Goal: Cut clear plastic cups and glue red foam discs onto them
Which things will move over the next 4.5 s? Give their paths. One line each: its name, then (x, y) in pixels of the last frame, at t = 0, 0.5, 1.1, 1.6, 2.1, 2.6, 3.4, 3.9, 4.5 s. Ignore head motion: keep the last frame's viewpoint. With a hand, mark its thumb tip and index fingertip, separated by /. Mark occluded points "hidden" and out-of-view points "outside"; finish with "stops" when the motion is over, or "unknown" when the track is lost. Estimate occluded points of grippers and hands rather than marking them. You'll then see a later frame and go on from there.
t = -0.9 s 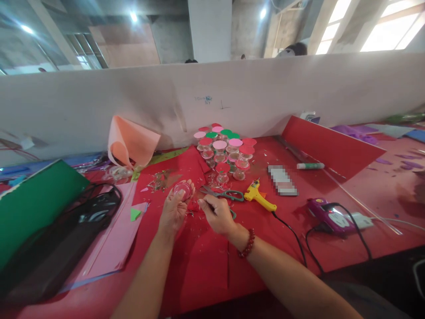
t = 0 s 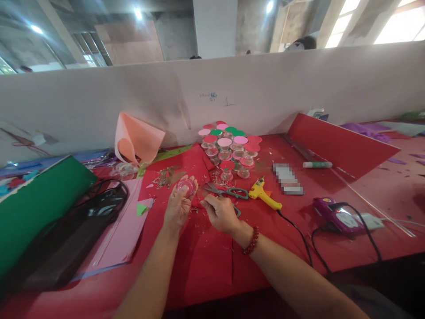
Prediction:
clear plastic cup: (186, 187) (184, 189) (183, 189) (181, 188) (180, 187) (193, 191) (200, 196) (199, 194) (202, 193)
left hand: (187, 186)/(186, 178) (185, 187)/(182, 181) (181, 186)/(179, 181) (182, 187)/(179, 179) (182, 186)/(178, 178) (190, 191)/(194, 181) (200, 197)/(204, 187) (203, 198)/(200, 184) (202, 194)/(204, 186)
right hand: (204, 203)/(206, 211) (202, 204)/(204, 212) (201, 206)/(204, 213) (205, 203)/(198, 192) (202, 204)/(216, 215) (204, 197)/(208, 201) (207, 195)/(203, 197) (209, 195)/(205, 195) (210, 190)/(205, 190)

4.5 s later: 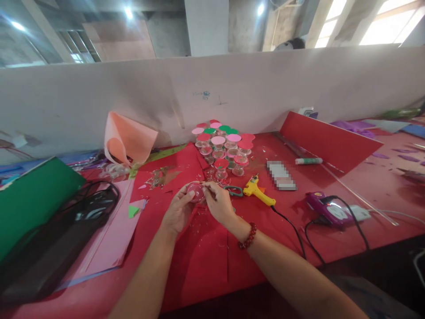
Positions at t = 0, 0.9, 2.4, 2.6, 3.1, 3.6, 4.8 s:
left hand: (196, 192)/(198, 185) (194, 191)/(194, 189) (185, 189)/(185, 191) (184, 187)/(187, 183) (195, 193)/(196, 179) (196, 193)/(195, 179) (193, 198)/(194, 180)
right hand: (204, 188)/(199, 188) (200, 192)/(202, 181) (192, 199)/(196, 190) (195, 195)/(197, 187) (195, 196)/(198, 194) (193, 196)/(199, 194) (191, 200)/(193, 197)

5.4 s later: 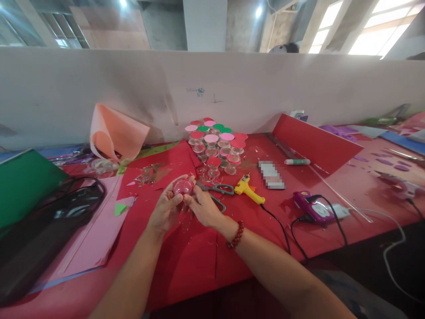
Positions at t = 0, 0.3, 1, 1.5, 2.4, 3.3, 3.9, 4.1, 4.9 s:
clear plastic cup: (183, 188) (184, 188) (182, 190) (184, 188) (181, 193) (180, 198) (179, 197) (179, 197) (181, 192)
red foam disc: (184, 186) (185, 187) (182, 188) (185, 186) (182, 192) (182, 197) (181, 197) (182, 197) (182, 191)
left hand: (183, 195)/(184, 174) (186, 193)/(186, 175) (184, 196)/(184, 179) (184, 194)/(183, 180) (178, 199)/(177, 184) unknown
right hand: (181, 196)/(184, 196) (183, 194)/(186, 197) (179, 199)/(188, 197) (180, 197)/(191, 199) (180, 204)/(185, 190) (177, 208)/(182, 190) (176, 208)/(183, 190) (178, 207)/(183, 192) (179, 202)/(185, 189)

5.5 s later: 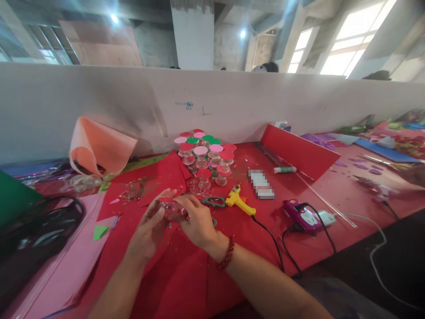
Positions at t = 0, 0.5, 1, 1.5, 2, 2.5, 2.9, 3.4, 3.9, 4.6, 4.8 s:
clear plastic cup: (173, 211) (167, 207) (167, 206) (150, 204) (164, 206) (166, 204) (169, 203) (173, 205) (163, 204) (146, 198) (146, 198)
red foam disc: (173, 208) (166, 202) (167, 200) (150, 198) (164, 201) (170, 201) hidden hidden hidden hidden hidden
green-handled scissors: (211, 203) (211, 203) (211, 203) (211, 203) (211, 203) (211, 203) (211, 203) (211, 203) (211, 203) (199, 209) (197, 209)
left hand: (164, 206)/(167, 192) (168, 208)/(164, 193) (164, 203)/(162, 199) (145, 202)/(145, 197) (155, 200)/(159, 189) (166, 206)/(165, 195) (171, 208)/(169, 196) (175, 211)/(176, 198) (163, 204)/(164, 198) (141, 200)/(138, 191) (141, 200)/(140, 192)
right hand: (175, 214)/(173, 200) (180, 215)/(170, 199) (173, 215)/(168, 196) (195, 191)/(197, 208) (177, 206)/(179, 192) (174, 211)/(172, 196) (180, 204)/(176, 197) (182, 202)/(180, 199) (188, 198)/(184, 198) (206, 216)/(206, 205) (202, 211)/(204, 205)

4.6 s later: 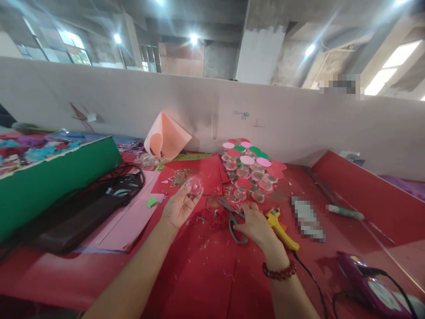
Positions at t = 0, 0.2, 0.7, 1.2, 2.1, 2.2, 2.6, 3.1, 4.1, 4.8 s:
clear plastic cup: (194, 187) (194, 187) (198, 189) (200, 193) (199, 194) (199, 194) (199, 194) (197, 192) (196, 192) (200, 193)
green-handled scissors: (233, 215) (233, 215) (223, 201) (222, 203) (222, 203) (222, 204) (224, 204) (229, 200) (220, 205) (222, 204)
left hand: (191, 187)/(190, 179) (190, 187)/(190, 180) (194, 191)/(193, 179) (196, 198)/(196, 179) (195, 198)/(196, 178) (194, 198)/(196, 179) (194, 199)/(197, 181) (192, 194)/(196, 177) (195, 194)/(195, 181) (196, 197)/(198, 178)
right hand: (238, 225)/(240, 214) (236, 219)/(238, 214) (221, 212)/(224, 198) (219, 213)/(220, 198) (221, 213)/(218, 205) (221, 213)/(218, 204) (224, 215)/(219, 209) (225, 210)/(228, 198) (216, 216)/(220, 201) (220, 212)/(219, 204)

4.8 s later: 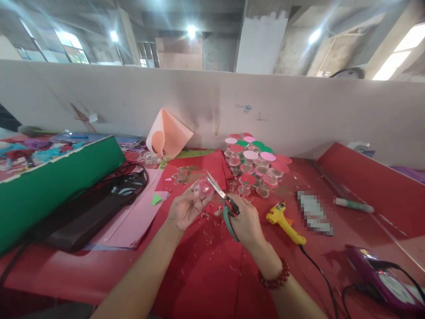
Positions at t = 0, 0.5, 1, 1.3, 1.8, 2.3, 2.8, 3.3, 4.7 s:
clear plastic cup: (203, 190) (201, 191) (203, 190) (198, 185) (192, 187) (190, 190) (189, 193) (191, 194) (187, 209)
green-handled scissors: (226, 200) (224, 200) (226, 201) (233, 199) (238, 202) (245, 208) stops
left hand: (200, 193)/(201, 174) (199, 193)/(199, 178) (200, 195)/(198, 186) (193, 189)/(195, 175) (189, 184)/(190, 177) (190, 187)/(189, 181) (191, 188)/(189, 183) (194, 191)/(191, 188) (183, 185)/(181, 180)
right hand: (224, 208)/(223, 200) (223, 212)/(224, 198) (225, 210)/(222, 202) (232, 207)/(233, 199) (246, 208)/(243, 202) (228, 208)/(221, 205) (214, 234)/(209, 223) (230, 208)/(223, 208) (253, 211)/(244, 201)

